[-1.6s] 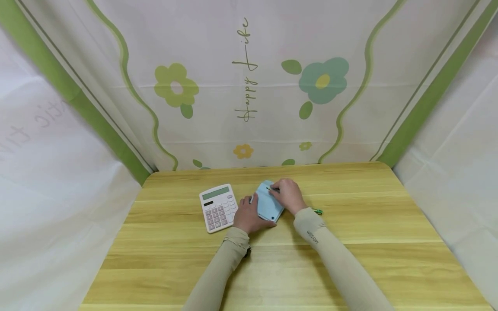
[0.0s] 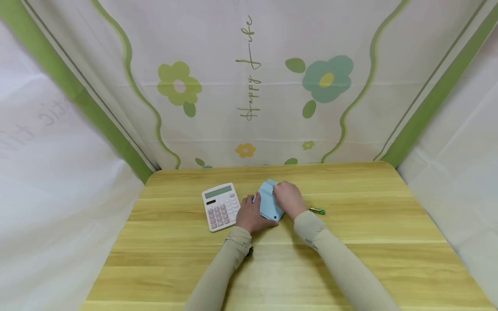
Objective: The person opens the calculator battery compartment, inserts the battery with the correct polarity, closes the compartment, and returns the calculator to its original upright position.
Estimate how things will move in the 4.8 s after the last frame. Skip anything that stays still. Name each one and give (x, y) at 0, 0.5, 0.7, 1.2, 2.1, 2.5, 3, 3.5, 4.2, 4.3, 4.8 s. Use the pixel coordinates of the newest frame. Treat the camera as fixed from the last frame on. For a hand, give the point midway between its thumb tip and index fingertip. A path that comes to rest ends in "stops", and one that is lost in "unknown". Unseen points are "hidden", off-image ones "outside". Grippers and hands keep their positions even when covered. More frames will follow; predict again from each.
light blue calculator: (271, 200) (271, 200) (272, 200) (272, 200) hidden hidden (273, 200) (273, 200) (277, 195) (277, 195) (281, 197)
light blue battery cover: (272, 187) (272, 188) (273, 187) (274, 188) (274, 188) (275, 188) (275, 189) (276, 189) (281, 187) (282, 187) hidden
right hand: (277, 195) (276, 194) (274, 192) (274, 191) (275, 191) (276, 191) (279, 188) (282, 187) (284, 177) stops

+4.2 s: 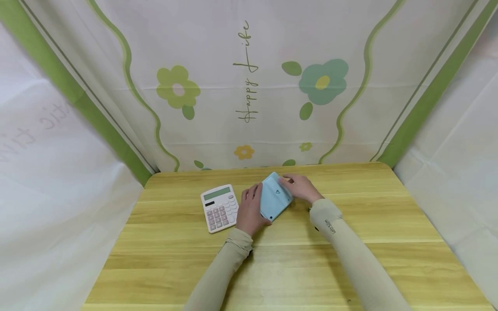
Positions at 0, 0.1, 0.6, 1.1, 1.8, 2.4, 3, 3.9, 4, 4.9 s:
light blue calculator: (275, 196) (275, 196) (279, 198) (283, 199) (287, 198) (290, 203) (289, 203) (290, 190) (292, 190) (296, 188)
left hand: (267, 203) (267, 203) (271, 203) (279, 204) (288, 217) (273, 210) (271, 210) (275, 203) (277, 203) (282, 204)
right hand: (282, 178) (282, 177) (284, 176) (291, 178) (301, 185) (305, 192) (308, 190) (306, 179) stops

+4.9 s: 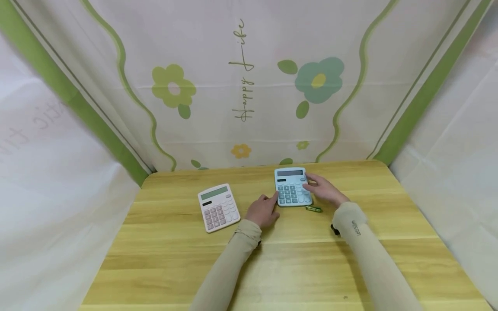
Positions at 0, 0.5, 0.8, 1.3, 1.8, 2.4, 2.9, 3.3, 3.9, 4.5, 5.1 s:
pale pink calculator: (219, 207) (219, 207) (219, 207) (219, 207) (219, 207) (223, 206) (224, 204) (224, 204) (226, 201) (228, 199) (234, 197)
left hand: (279, 203) (262, 199) (224, 198) (193, 215) (205, 216) (208, 213) (207, 208) (211, 201) (215, 195) (218, 193) (226, 200)
right hand: (305, 179) (301, 173) (282, 173) (240, 195) (231, 207) (235, 205) (234, 205) (231, 201) (229, 198) (226, 199) (235, 191)

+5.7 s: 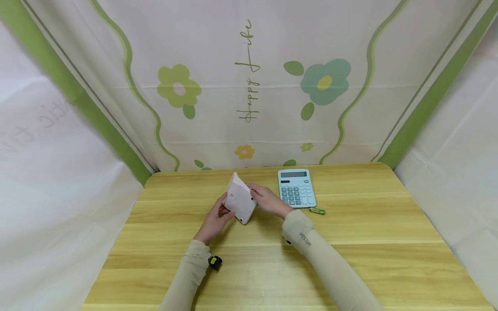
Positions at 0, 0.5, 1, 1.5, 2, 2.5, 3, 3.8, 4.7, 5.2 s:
right hand: (246, 188) (249, 190) (249, 194) (248, 199) (247, 203) stops

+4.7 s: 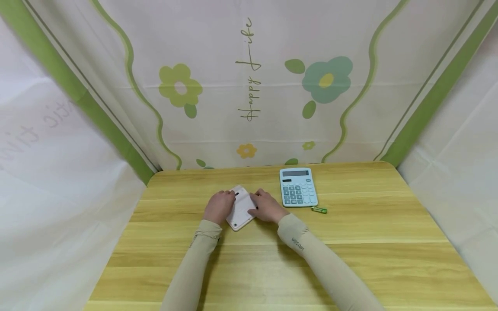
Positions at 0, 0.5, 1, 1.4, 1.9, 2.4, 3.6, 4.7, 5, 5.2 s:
pale pink battery cover: (233, 194) (233, 193) (233, 191) (229, 192) (213, 193) (208, 203) hidden hidden hidden hidden
left hand: (232, 200) (231, 196) (232, 196) (230, 191) (210, 191) (204, 200) (224, 202) (229, 207) stops
right hand: (248, 204) (249, 203) (249, 203) (249, 203) (249, 203) (249, 203) (249, 203) (271, 194) (297, 194) (312, 202)

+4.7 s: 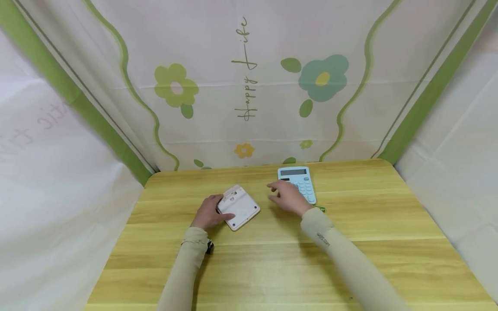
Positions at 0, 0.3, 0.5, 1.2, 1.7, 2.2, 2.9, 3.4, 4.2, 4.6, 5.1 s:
green battery: (321, 209) (321, 209) (321, 209) (315, 210) (300, 195) (293, 192) (291, 191) (293, 192) (254, 189) (232, 191) (226, 196)
right hand: (269, 193) (295, 193) (310, 201) (318, 214) (301, 199) (292, 197) (290, 190) (291, 187) (249, 189) (228, 193) (224, 199)

